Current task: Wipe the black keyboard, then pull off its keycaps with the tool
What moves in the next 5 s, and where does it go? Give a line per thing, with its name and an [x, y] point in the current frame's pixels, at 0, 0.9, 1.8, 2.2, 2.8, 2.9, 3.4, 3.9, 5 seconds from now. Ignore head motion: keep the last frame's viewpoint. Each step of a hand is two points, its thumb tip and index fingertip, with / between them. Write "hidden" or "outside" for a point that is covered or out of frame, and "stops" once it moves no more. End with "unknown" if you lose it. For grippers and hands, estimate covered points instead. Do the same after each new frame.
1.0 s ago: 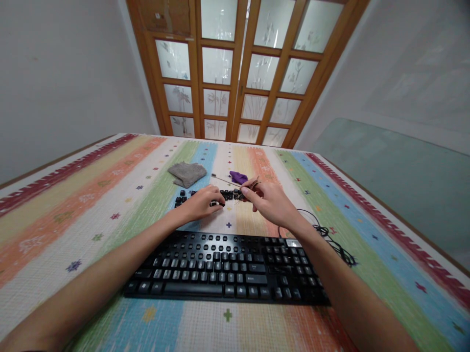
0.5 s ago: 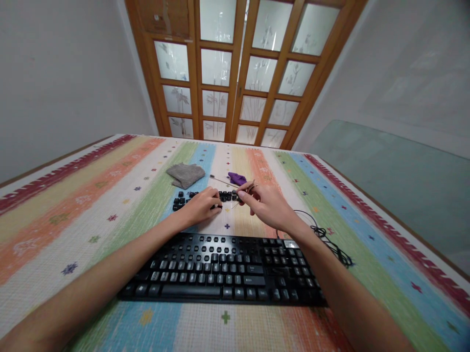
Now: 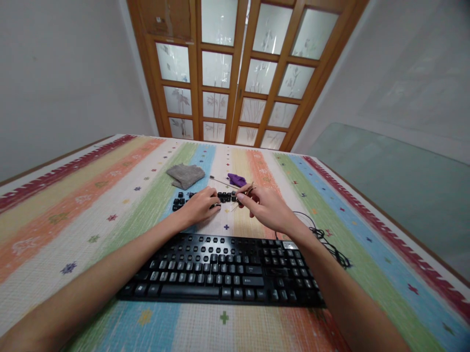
wire keycap puller: [243, 192] [235, 245] [219, 225] [230, 226] [246, 234] [249, 232] [253, 234] [254, 237] [235, 239]
black keycap: [217, 203] [210, 213] stops
black keycap: hidden hidden hidden [212, 243] [228, 241] [229, 235] [227, 210] [224, 205] [217, 207]
left hand: [220, 207]/[219, 208] [207, 238]/[209, 242] [203, 240]/[209, 242] [210, 248]/[225, 225] [229, 246]/[235, 237] [230, 241]/[234, 236] [226, 213]/[230, 212] [225, 208]/[227, 208] [214, 249]/[213, 244]
right hand: [239, 196]/[237, 203] [223, 246]/[226, 252] [211, 226]/[215, 237] [226, 223]/[226, 229] [248, 231]/[241, 233] [250, 230]/[244, 233] [254, 231]/[249, 232] [255, 235]/[249, 237] [229, 238]/[227, 246]

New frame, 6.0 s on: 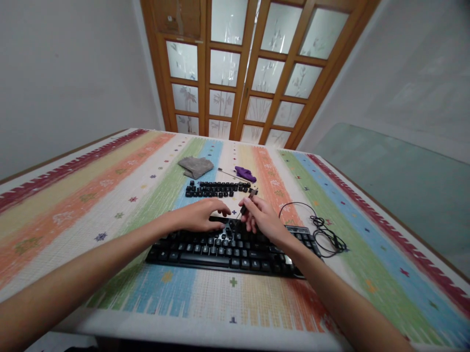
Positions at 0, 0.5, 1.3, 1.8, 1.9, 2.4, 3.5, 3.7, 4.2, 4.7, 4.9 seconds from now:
wire keycap puller: [245, 207] [257, 207] [260, 210] [257, 212] [256, 212] [258, 214] [247, 220] [238, 229] [254, 213] [257, 213] [258, 214]
black keycap: [234, 225] [241, 216] [235, 192] stops
left hand: [223, 227]/[230, 218] [242, 220]/[242, 216] [236, 196]/[236, 195] [235, 196]/[235, 194] [235, 197]/[235, 195] [234, 196]/[235, 190] [229, 223]/[231, 224] [229, 223]/[231, 225] [229, 227]/[240, 225] [244, 233]/[247, 225] [243, 228]/[246, 222]
right hand: [242, 198]/[240, 207] [257, 198]/[254, 206] [256, 206]/[252, 211] [252, 211]/[248, 216] [252, 211]/[248, 217] [254, 212]/[251, 217] [238, 224]/[238, 232] [233, 231]/[233, 237] [250, 207]/[250, 220] [254, 209]/[251, 219] [255, 210]/[251, 218]

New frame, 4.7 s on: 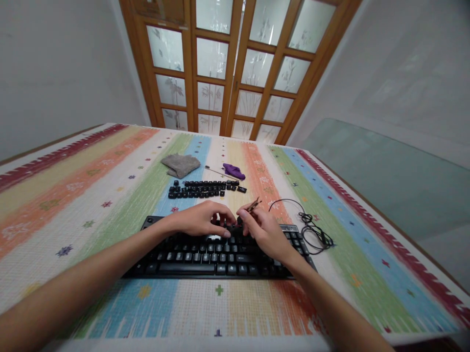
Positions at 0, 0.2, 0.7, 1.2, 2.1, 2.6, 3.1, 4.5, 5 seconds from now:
black keycap: [230, 230] [231, 225] [228, 223] [226, 199] [227, 193] stops
black keycap: hidden hidden hidden hidden hidden hidden hidden [234, 235] [228, 222]
left hand: [230, 236]/[234, 227] [229, 231]/[233, 225] [228, 229]/[231, 222] [224, 202]/[227, 201] [227, 196]/[228, 195] [227, 196]/[228, 194] [227, 217]/[225, 221] [225, 217]/[224, 221] [227, 227]/[236, 210]
right hand: [240, 211]/[238, 221] [241, 212]/[238, 220] [242, 211]/[240, 220] [241, 211]/[240, 219] [237, 220]/[238, 230] [238, 223]/[241, 235] [236, 226]/[239, 237] [250, 206]/[245, 214] [245, 213]/[238, 215]

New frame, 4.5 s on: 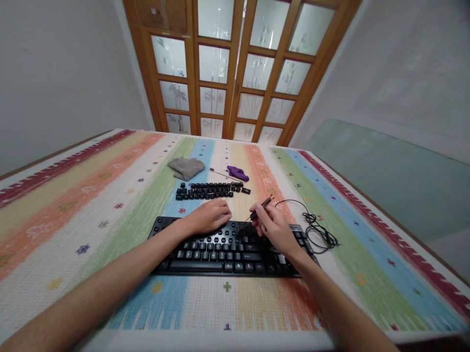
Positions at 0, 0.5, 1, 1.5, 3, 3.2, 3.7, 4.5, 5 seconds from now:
wire keycap puller: [256, 213] [248, 215] [246, 217] [248, 216] [262, 210] stops
black keycap: [239, 234] [234, 221] [236, 221] [235, 216] [236, 191] stops
left hand: [231, 217]/[230, 221] [233, 227]/[241, 210] [234, 229]/[239, 214] [235, 222]/[236, 217] [236, 194]/[237, 196] [236, 195]/[236, 195] [232, 194]/[232, 194] [229, 196]/[230, 193] [227, 196]/[226, 196]
right hand: [255, 205]/[249, 214] [249, 212]/[243, 215] [247, 217]/[239, 216] [248, 216]/[242, 216] [257, 210]/[253, 219] [256, 210]/[252, 218] [255, 211]/[251, 217] [255, 211]/[255, 223] [253, 212]/[254, 225]

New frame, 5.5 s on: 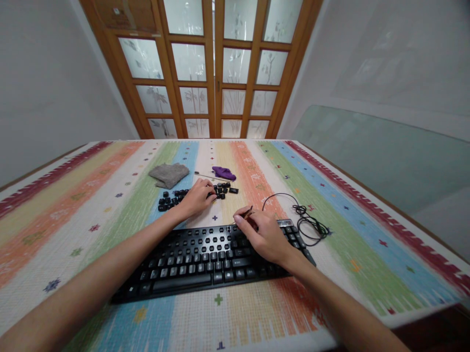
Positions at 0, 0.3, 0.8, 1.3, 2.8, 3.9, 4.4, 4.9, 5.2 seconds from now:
wire keycap puller: [243, 216] [243, 216] [243, 217] [242, 217] [249, 229] [252, 214] [261, 208] [263, 206] [265, 205]
black keycap: hidden hidden hidden hidden hidden [234, 229] [228, 229] [229, 210] [230, 209]
left hand: [216, 196]/[216, 199] [217, 196]/[217, 199] [211, 198]/[211, 195] [206, 199]/[207, 198] [227, 291]/[229, 247] [239, 240]/[239, 219] [231, 233]/[229, 232] [228, 211]/[231, 210] [224, 203]/[231, 204]
right hand: [236, 218]/[236, 227] [235, 218]/[237, 228] [235, 218]/[236, 228] [234, 219]/[235, 229] [240, 230]/[240, 236] [253, 209]/[247, 217] [261, 202]/[256, 210] [263, 200]/[258, 206] [266, 198]/[259, 204]

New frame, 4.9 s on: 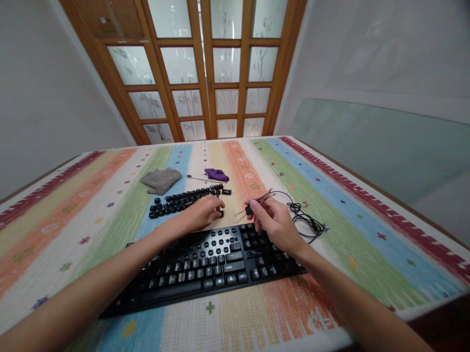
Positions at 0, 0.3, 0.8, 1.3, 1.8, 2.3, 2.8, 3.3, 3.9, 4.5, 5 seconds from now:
wire keycap puller: [250, 207] [253, 206] [251, 207] [250, 209] [249, 209] [249, 212] [257, 207] [250, 213] [240, 242] [237, 237] [236, 235]
black keycap: [221, 213] [222, 212] [222, 212] [219, 213] [223, 201] [221, 197] stops
left hand: [220, 214]/[223, 212] [216, 206]/[223, 206] [220, 215]/[227, 215] [219, 217]/[218, 215] [223, 203]/[222, 204] [222, 199]/[222, 199] [226, 226]/[226, 224] [234, 251]/[231, 249] stops
right hand: [250, 202]/[247, 208] [252, 200]/[248, 205] [250, 201]/[246, 207] [250, 201]/[246, 208] [249, 203]/[245, 210] [247, 204]/[244, 212] [247, 211]/[249, 221] [241, 220]/[246, 231] [237, 250]/[244, 255] [242, 251]/[245, 245] [242, 250]/[243, 243]

